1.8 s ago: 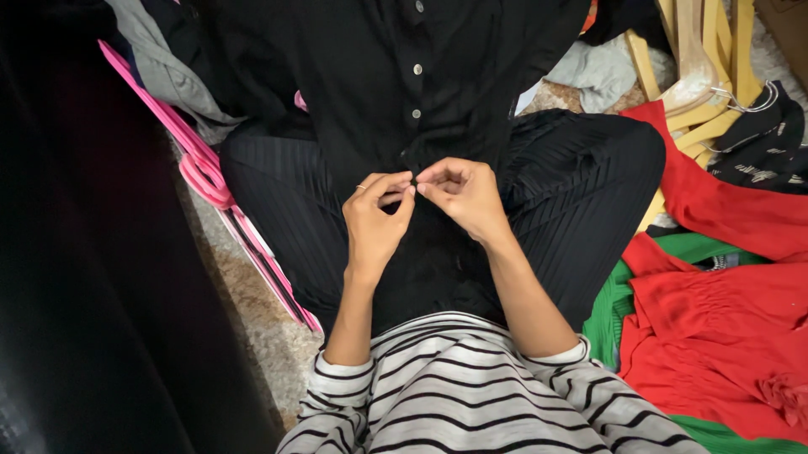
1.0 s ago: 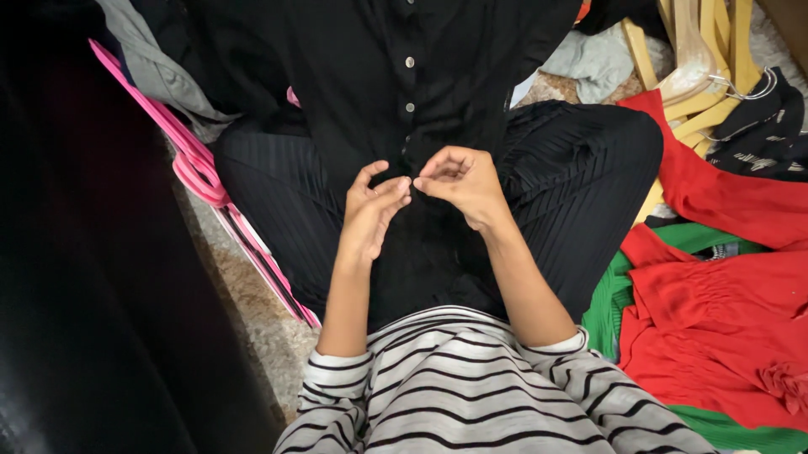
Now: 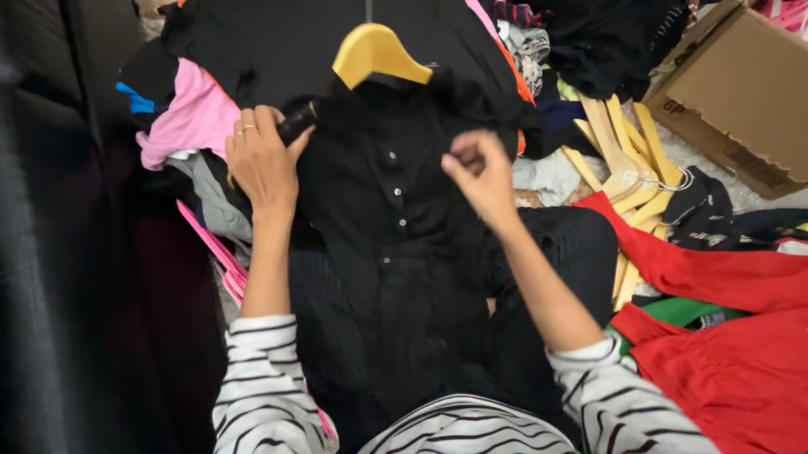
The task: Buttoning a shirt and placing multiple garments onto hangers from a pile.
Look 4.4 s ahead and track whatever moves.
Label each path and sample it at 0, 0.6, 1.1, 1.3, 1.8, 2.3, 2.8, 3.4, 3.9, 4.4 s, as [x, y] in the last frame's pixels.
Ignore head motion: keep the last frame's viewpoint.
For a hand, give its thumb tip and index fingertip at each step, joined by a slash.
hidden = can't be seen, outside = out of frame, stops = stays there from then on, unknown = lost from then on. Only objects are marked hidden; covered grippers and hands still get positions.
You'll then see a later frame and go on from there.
black button-up shirt: [394, 227] [388, 229] [396, 227] [393, 225] [396, 231] [391, 233] [394, 232] [523, 216] [629, 237] outside
yellow wooden hanger: [374, 48] [409, 17] [420, 12] [394, 3] [404, 26] [375, 21] [424, 26] hidden hidden hidden
left hand: [312, 128]/[277, 123] [277, 141]/[235, 126] [325, 103]/[299, 89] [300, 96]/[275, 89] [304, 112]/[286, 95] [285, 112]/[266, 100] [325, 105]/[302, 96] [489, 132]/[416, 47] [512, 294]/[518, 267] [615, 428]/[639, 407]
right hand: [444, 159]/[455, 150] [433, 56]/[452, 48] [449, 46]/[467, 42] [534, 2]/[519, 14] [506, 27]/[511, 41] [513, 73]/[514, 70] [506, 93]/[501, 66] unknown

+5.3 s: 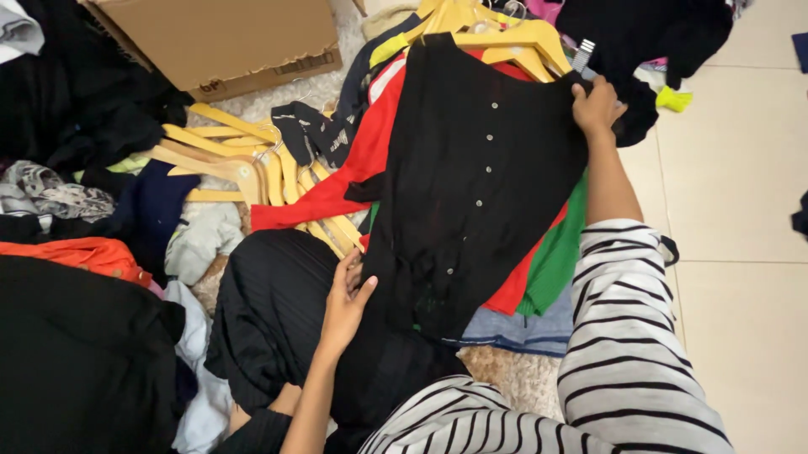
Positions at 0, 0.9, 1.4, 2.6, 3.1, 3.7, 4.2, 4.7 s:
black button-up shirt: [467, 202] [421, 193] stops
yellow wooden hanger: [530, 35] [447, 66] hidden hidden hidden hidden hidden hidden
black T-shirt with tag: [82, 359] [82, 359] [82, 359] outside outside outside outside [207, 451]
left hand: [374, 279]/[359, 250] [208, 347]/[199, 336] outside outside outside outside outside outside
right hand: [576, 84]/[590, 79] [227, 228]/[228, 222] [85, 290]/[51, 272] [29, 269]/[47, 264] [63, 312]/[64, 288] [142, 305]/[120, 303] [156, 290]/[135, 274] [192, 296]/[166, 287]

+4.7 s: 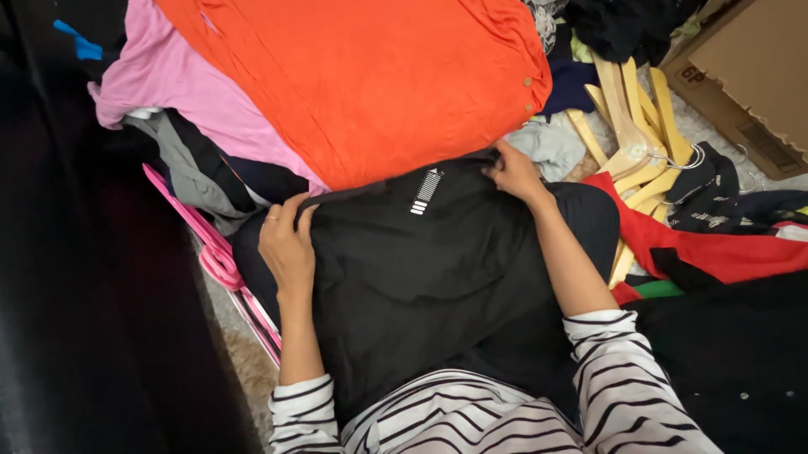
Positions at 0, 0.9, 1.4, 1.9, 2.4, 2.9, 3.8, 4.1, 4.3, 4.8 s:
black T-shirt with tag: [423, 271] [400, 191] [382, 200] [382, 200] [382, 200] [382, 200] [382, 200] [415, 200] [425, 190] [418, 201]
white plastic hanger: hidden hidden hidden [250, 297] [246, 314] [219, 341] [434, 171] [516, 87] [513, 83] [491, 68]
left hand: [313, 206]/[306, 200] [320, 118]/[305, 87] [226, 238]/[215, 223] [229, 268]/[229, 268] [260, 297]/[257, 297] [219, 308]/[212, 311] [319, 158]/[325, 147] [296, 75]/[287, 62] [316, 62]/[298, 54] [311, 51]/[305, 55]
right hand: [487, 172]/[486, 148] [451, 98]/[461, 62] [458, 118]/[460, 85] [396, 156]/[391, 132] [365, 181]/[353, 164] [348, 198]/[332, 184] [452, 164]/[467, 152] [540, 85]/[555, 87] [535, 76]/[551, 80] [510, 44]/[524, 42]

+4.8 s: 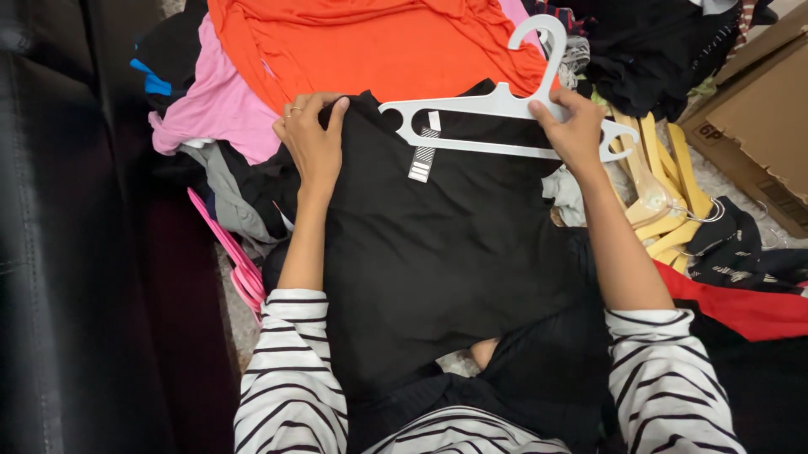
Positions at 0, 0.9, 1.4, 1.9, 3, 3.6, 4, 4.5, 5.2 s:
black T-shirt with tag: [436, 240] [420, 244] [422, 243] [428, 242] [443, 253] [450, 254] [468, 258] [622, 210] [739, 421]
white plastic hanger: [511, 120] [404, 108] [370, 96] [388, 104] [467, 113] [478, 105] [512, 110] [769, 110] outside
left hand: [348, 100]/[342, 102] [381, 100]/[373, 97] [359, 113]/[346, 106] [378, 122]/[362, 111] [408, 129]/[385, 89] [379, 117]/[368, 111] [407, 108]/[398, 97] [487, 277]/[481, 237] [494, 422]/[528, 403]
right hand: [529, 100]/[543, 98] [392, 115]/[405, 105] [443, 111]/[439, 111] [500, 109]/[492, 95] [498, 114]/[507, 105] [557, 100]/[562, 68] [628, 144]/[660, 161] outside outside

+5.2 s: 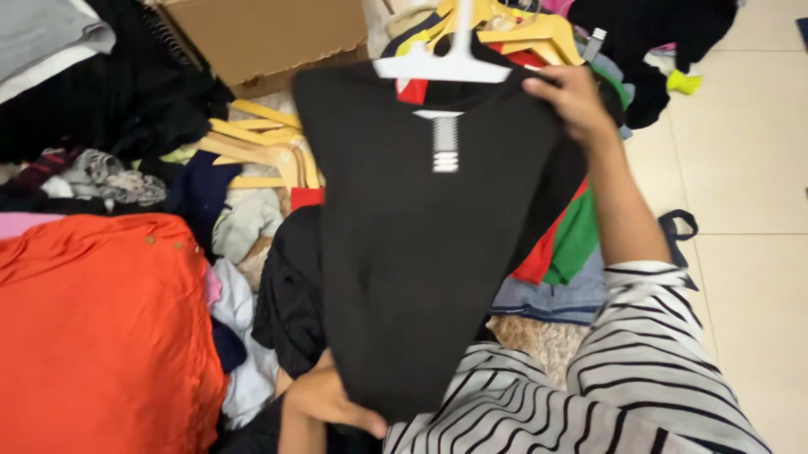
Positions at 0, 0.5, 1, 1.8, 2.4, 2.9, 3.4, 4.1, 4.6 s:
black T-shirt with tag: [429, 227] [497, 158] [484, 158] [464, 166] stops
white plastic hanger: [448, 67] [577, 12] [545, 51] [545, 51] hidden hidden hidden hidden hidden
orange top: [101, 334] [101, 334] [101, 334] [101, 334] [101, 334] outside [3, 417] outside [240, 415]
left hand: [378, 427]/[392, 367] [420, 227]/[411, 218] [404, 235]/[392, 208] [307, 274]/[308, 257] outside outside outside outside outside
right hand: [523, 83]/[532, 90] [634, 45]/[641, 44] [549, 108]/[570, 80] [380, 204]/[381, 170] [199, 253]/[170, 239] [109, 243]/[94, 213] [116, 209]/[122, 213] [269, 263]/[282, 255] [162, 326]/[134, 314]

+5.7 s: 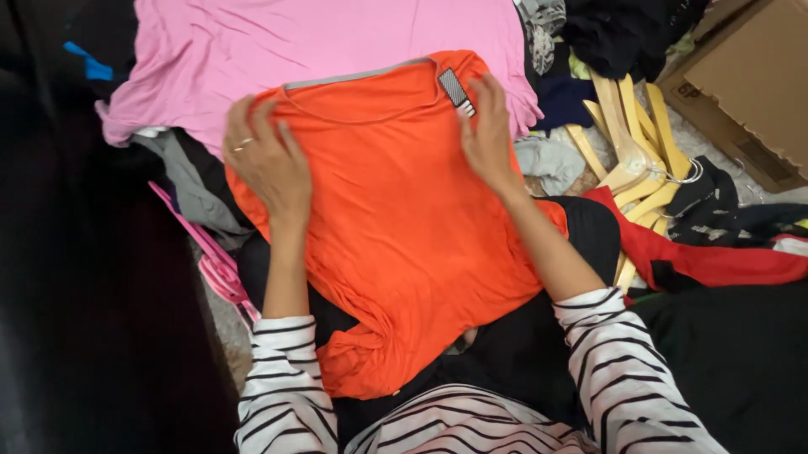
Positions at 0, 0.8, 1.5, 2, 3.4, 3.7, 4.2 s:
orange top: [398, 221] [398, 191] [398, 191] [398, 191] [395, 220] [390, 214] [384, 207]
pale wooden hanger: [631, 164] [631, 164] [642, 162] [683, 151] [465, 79] [508, 63] [662, 105]
left hand: [280, 123]/[269, 101] [335, 117]/[306, 87] [334, 117]/[301, 87] [325, 122]/[298, 88] [278, 90]/[273, 89] [277, 94]/[272, 92] [286, 129]/[264, 102]
right hand: [459, 107]/[467, 82] [550, 137]/[549, 127] [602, 173]/[649, 170] [650, 163]/[690, 163] [478, 89]/[485, 76] [517, 79]/[529, 69] [647, 116]/[668, 103]

